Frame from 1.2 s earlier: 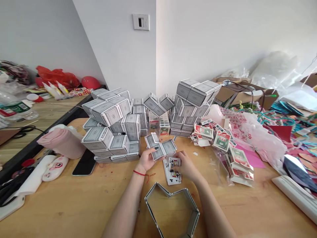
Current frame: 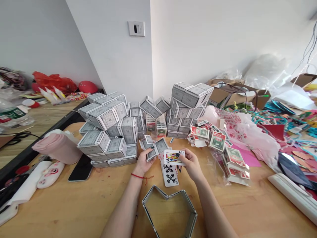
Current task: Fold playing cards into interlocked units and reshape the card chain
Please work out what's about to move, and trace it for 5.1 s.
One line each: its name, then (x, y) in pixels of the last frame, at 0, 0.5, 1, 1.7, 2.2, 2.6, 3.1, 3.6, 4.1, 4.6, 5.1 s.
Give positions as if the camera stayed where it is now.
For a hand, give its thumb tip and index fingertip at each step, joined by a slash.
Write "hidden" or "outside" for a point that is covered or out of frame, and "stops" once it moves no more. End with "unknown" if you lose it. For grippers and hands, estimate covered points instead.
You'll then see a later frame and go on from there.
left hand: (152, 149)/(153, 147) (156, 151)/(155, 145) (153, 152)/(152, 140) (149, 146)/(153, 142) (149, 145)/(158, 143) (150, 145)/(157, 143) (148, 146)/(153, 143) (147, 147)/(151, 144) (148, 148)/(150, 150) (154, 153)/(152, 153) (151, 150)/(150, 146)
right hand: (179, 155)/(180, 156) (178, 152)/(181, 156) (170, 158)/(173, 157) (173, 158)/(170, 152) (176, 157)/(171, 155) (176, 157)/(171, 155) (174, 156)/(169, 154) (172, 155)/(171, 154) (172, 155)/(171, 155) (174, 155)/(173, 154) (173, 155)/(173, 157)

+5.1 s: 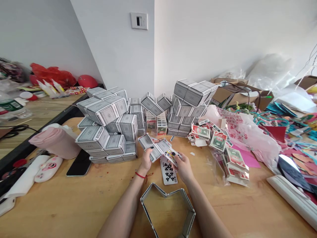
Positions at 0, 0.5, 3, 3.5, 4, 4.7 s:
L-shaped unit of interlocked gray-backed cards: (157, 147) (158, 149) (161, 152) stops
left hand: (151, 147)/(150, 144) (157, 152)/(157, 145) (159, 154)/(162, 156) (159, 153)/(162, 152) unknown
right hand: (173, 154)/(173, 155) (172, 155)/(172, 156) (171, 155)/(170, 160) (168, 157)/(169, 161) (165, 159)/(167, 156) (168, 156)/(168, 158)

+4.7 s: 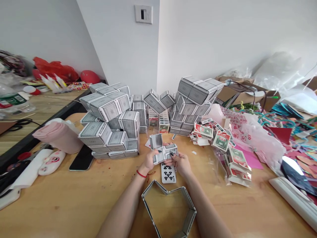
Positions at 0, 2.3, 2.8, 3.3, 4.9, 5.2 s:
L-shaped unit of interlocked gray-backed cards: (163, 150) (156, 143) (154, 142) (158, 138) (180, 143) (168, 143)
heart-shaped ring of folded cards: (169, 208) (169, 194) (170, 166) (170, 166) (171, 157) (170, 157)
left hand: (159, 151)/(166, 148) (158, 147)/(161, 142) (150, 144)/(152, 145) (154, 143)/(157, 142) (166, 166)/(163, 147) (165, 166)/(162, 146)
right hand: (170, 154)/(169, 156) (179, 173)/(172, 176) (168, 151)/(165, 135) (167, 141)/(165, 125) (181, 152)/(174, 137) (171, 150)/(167, 136)

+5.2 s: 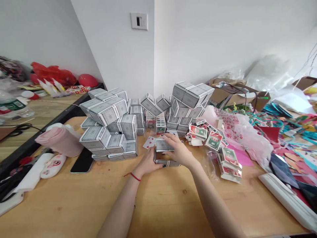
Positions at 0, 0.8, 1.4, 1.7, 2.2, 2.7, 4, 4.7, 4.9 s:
L-shaped unit of interlocked gray-backed cards: (164, 145) (170, 152) (169, 154) (168, 153) (194, 149) (188, 170) (183, 174) stops
right hand: (167, 151)/(163, 138) (173, 159)/(181, 148) (172, 161)/(184, 146) (174, 155)/(181, 144) (202, 142)/(201, 138) (191, 163)/(196, 154) (178, 150)/(183, 138) (178, 152)/(177, 152) (178, 153)/(177, 152)

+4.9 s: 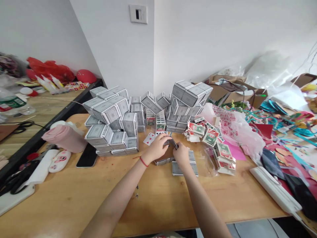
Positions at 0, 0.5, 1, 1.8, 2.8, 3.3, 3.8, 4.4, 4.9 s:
L-shaped unit of interlocked gray-backed cards: (180, 167) (180, 167) (180, 167) (180, 167) (180, 169) (188, 165) (192, 149) (183, 145) (166, 147)
left hand: (167, 146)/(173, 140) (167, 139)/(169, 140) (167, 140)/(168, 142) (168, 141)/(169, 142) (155, 173)/(144, 151) (159, 168)/(153, 154) (159, 167)/(155, 152) stops
right hand: (177, 149)/(175, 148) (177, 151)/(175, 153) (173, 153)/(174, 148) (171, 153)/(172, 148) (181, 180)/(175, 163) (189, 174)/(185, 159) (194, 159)/(193, 144) (186, 153)/(182, 138) (169, 156)/(161, 143)

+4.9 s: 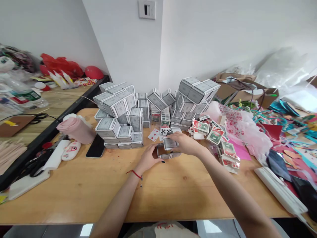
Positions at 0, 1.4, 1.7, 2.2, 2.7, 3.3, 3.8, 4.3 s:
L-shaped unit of interlocked gray-backed cards: (171, 142) (171, 143) (171, 143) (171, 143) (171, 143) (186, 136) (190, 160) (187, 162)
left hand: (164, 162)/(160, 145) (158, 159)/(159, 144) (160, 162)/(164, 146) (160, 162)/(159, 148) (160, 161)/(158, 148) (159, 159)/(157, 147) (155, 158)/(156, 146) (155, 158)/(156, 145)
right hand: (173, 150)/(166, 138) (174, 154)/(170, 156) (174, 154)/(170, 156) (174, 155)/(170, 158) (174, 156)/(171, 158) (193, 140)/(192, 141) (198, 157)/(198, 165) (195, 159)/(195, 152)

